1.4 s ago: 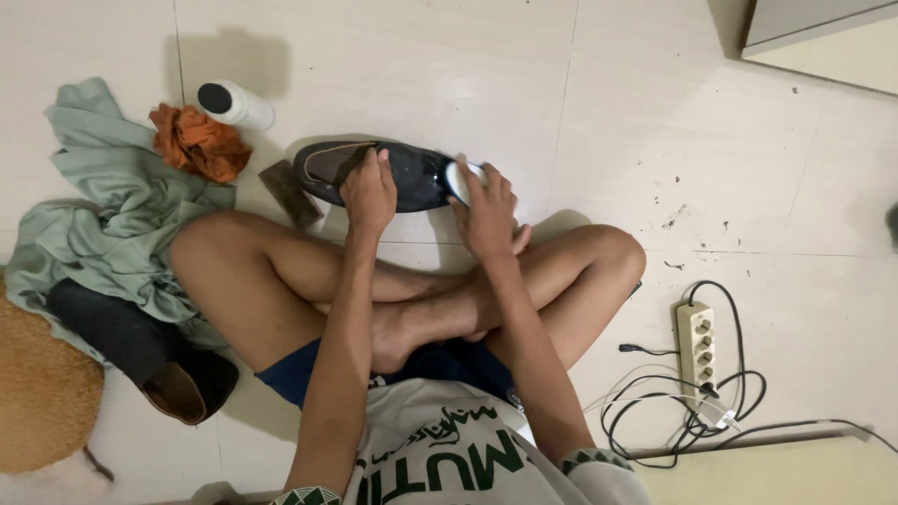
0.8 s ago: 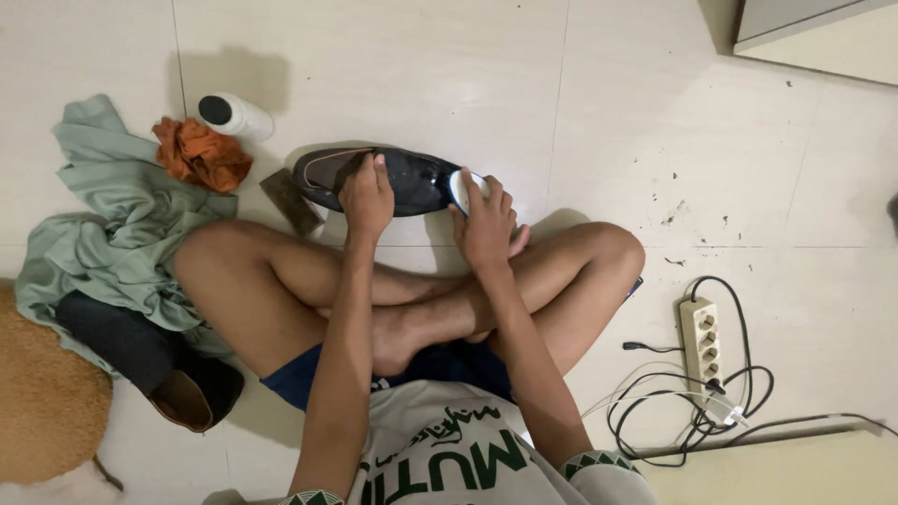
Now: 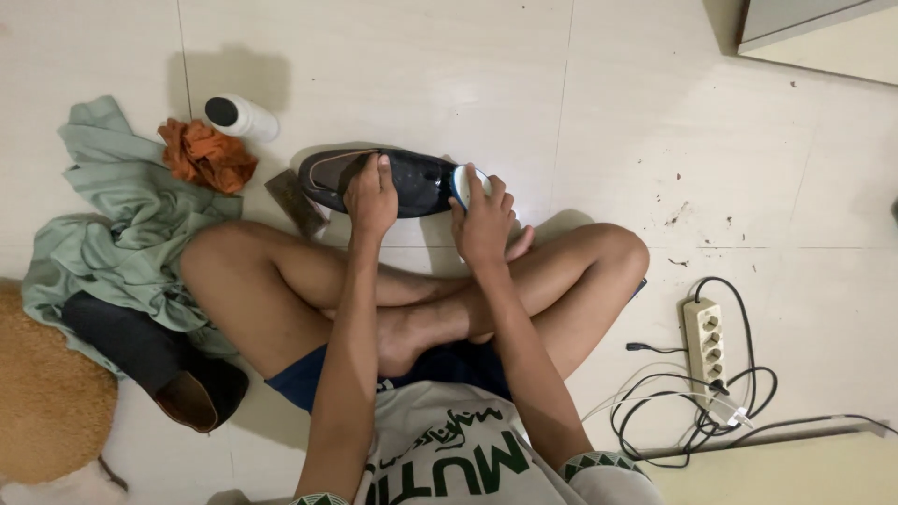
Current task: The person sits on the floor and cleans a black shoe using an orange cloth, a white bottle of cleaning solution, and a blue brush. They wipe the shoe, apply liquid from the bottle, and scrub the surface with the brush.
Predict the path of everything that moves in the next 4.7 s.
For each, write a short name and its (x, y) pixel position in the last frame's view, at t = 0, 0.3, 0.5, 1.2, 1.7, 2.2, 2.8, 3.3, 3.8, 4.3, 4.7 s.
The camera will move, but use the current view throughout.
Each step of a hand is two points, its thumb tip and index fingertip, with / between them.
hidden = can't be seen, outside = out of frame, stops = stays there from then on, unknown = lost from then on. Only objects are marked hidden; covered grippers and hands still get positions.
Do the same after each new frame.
blue and white brush: (470, 185) (416, 159) (414, 161) (410, 165) (474, 200) (418, 177) (443, 175) (487, 196) (452, 175) (433, 163) (461, 208)
right hand: (451, 201)/(469, 166) (400, 172)/(422, 140) (401, 175)/(421, 140) (393, 177)/(420, 145) (454, 214)/(476, 180) (399, 189)/(423, 154) (427, 193)/(445, 158) (469, 216)/(483, 178) (439, 195)/(448, 158) (422, 187)/(430, 151) (449, 228)/(457, 188)

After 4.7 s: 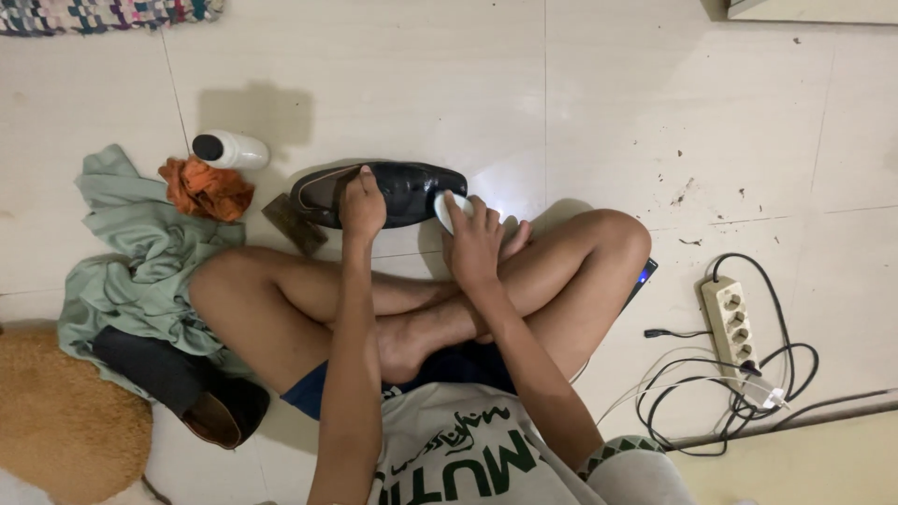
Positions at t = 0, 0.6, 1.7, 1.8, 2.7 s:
blue and white brush: (453, 210) (439, 195) (445, 210) (469, 194) (469, 199)
right hand: (444, 231)/(447, 192) (421, 211)/(437, 174) (429, 221)/(455, 190) (448, 206)/(477, 178) (448, 210)/(482, 183)

